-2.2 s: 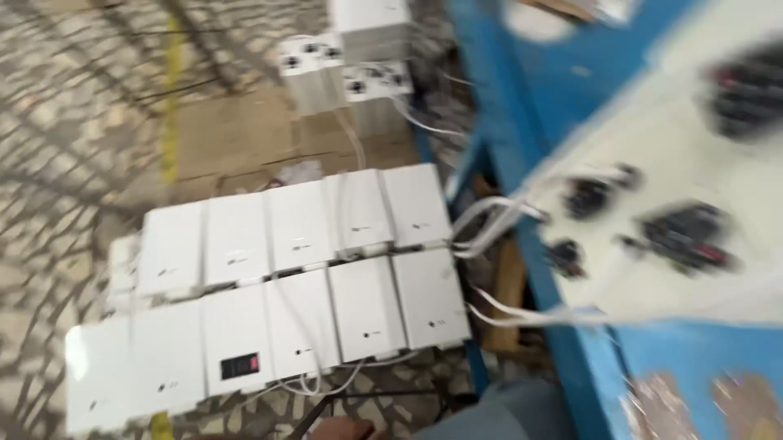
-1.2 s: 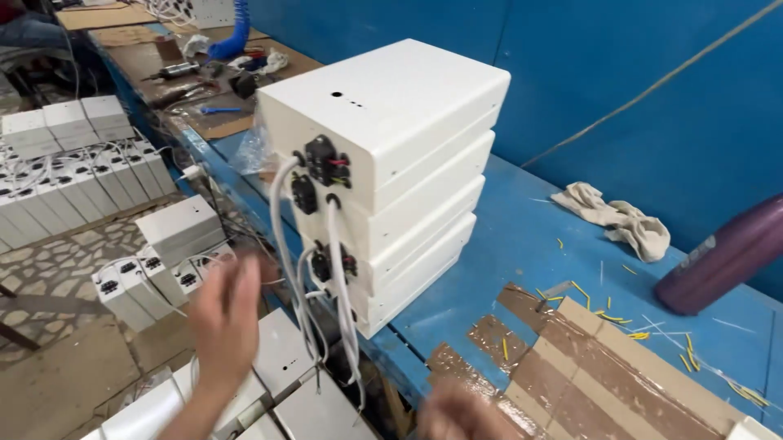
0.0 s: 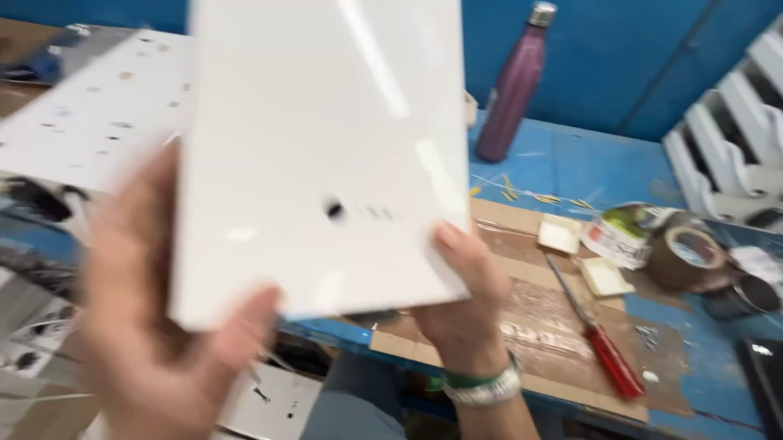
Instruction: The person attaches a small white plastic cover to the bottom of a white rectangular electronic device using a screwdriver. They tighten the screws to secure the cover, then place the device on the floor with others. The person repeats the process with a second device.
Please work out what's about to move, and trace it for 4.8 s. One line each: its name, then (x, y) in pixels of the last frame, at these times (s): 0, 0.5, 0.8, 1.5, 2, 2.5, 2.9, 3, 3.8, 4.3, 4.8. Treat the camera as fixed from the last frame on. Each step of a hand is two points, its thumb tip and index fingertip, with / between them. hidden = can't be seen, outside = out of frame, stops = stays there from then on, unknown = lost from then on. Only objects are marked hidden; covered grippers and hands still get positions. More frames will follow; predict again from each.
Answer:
white rectangular electronic device: (324, 159) (506, 268) (491, 260) (474, 242) (477, 241) (486, 243) (474, 237) (472, 234) stops
small white plastic cover: (603, 277) (603, 277) (603, 277) (603, 277) (603, 277) (603, 277) (603, 277) (603, 277) (573, 315) (478, 418) (472, 435)
red-handled screwdriver: (595, 331) (595, 331) (595, 331) (595, 331) (595, 331) (595, 331) (595, 331) (595, 331) (595, 331) (595, 331) (574, 315)
left hand: (273, 273)/(177, 156) (459, 336)/(442, 294) (458, 336)/(447, 317) (407, 372)/(395, 349) (429, 414)/(423, 385) (428, 412)/(420, 378) (441, 420)/(440, 384) (442, 421)/(438, 391) (471, 435)/(470, 407) outside/(501, 427) (459, 402)/(491, 434)
right hand: (450, 237)/(412, 185) (531, 311)/(578, 266) (494, 290)/(532, 236) (473, 276)/(508, 228) (530, 254)/(521, 234) (467, 310)/(521, 285) (460, 308)/(522, 277) (453, 310)/(518, 275) (591, 335)/(583, 331) (528, 380)/(532, 371) (573, 349)/(581, 331)

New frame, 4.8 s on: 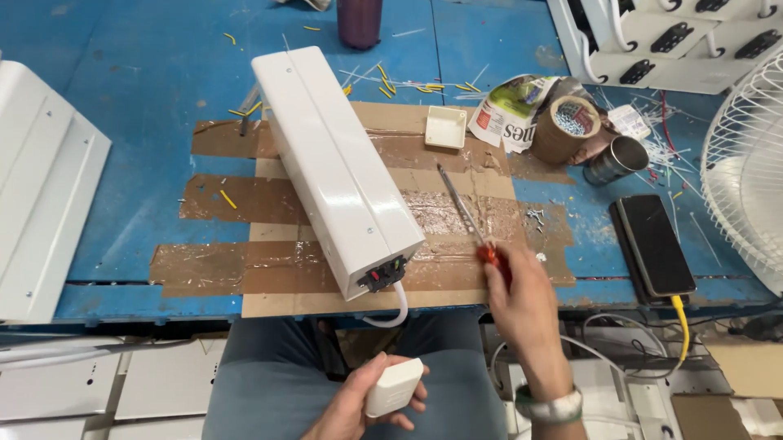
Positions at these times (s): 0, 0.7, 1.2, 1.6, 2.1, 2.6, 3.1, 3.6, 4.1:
small white plastic cover: (394, 386) (413, 397) (431, 375) (484, 277) (448, 252) stops
red-handled screwdriver: (481, 243) (570, 240) (549, 225) (546, 242) (472, 356) (389, 434) (405, 417) (454, 398) (539, 366)
small silver screw: hidden hidden hidden hidden hidden (311, 341) (327, 324) (328, 307) (578, 231)
left hand: (377, 355)/(418, 371) (409, 360)/(443, 377) (444, 374)/(450, 347) (490, 293)/(470, 243) (455, 364)/(459, 344) (311, 318)/(329, 324) (309, 308)/(325, 315) (321, 316)/(341, 313) (448, 313)/(464, 269)
right hand: (490, 266)/(497, 244) (552, 245)/(559, 246) (541, 234)/(553, 237) (537, 248)/(554, 247) (476, 352)/(454, 367) outside/(397, 431) outside/(415, 419) unknown

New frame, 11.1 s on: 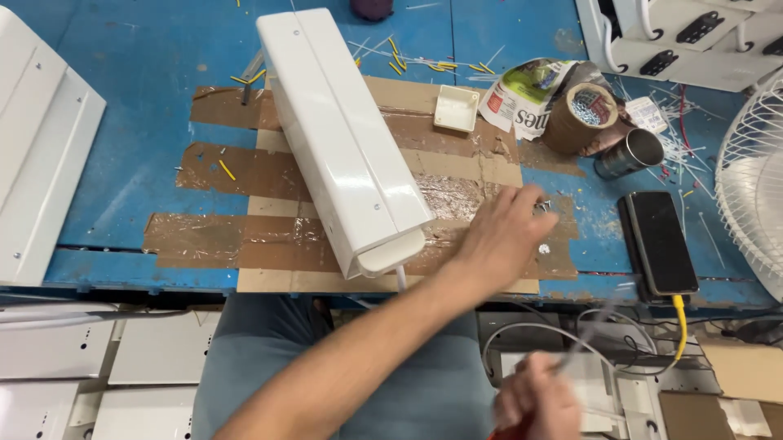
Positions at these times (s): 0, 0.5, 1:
red-handled screwdriver: (560, 364) (523, 396) (499, 417)
left hand: (534, 232)/(544, 224) (541, 209)/(539, 209) (509, 293)/(510, 285)

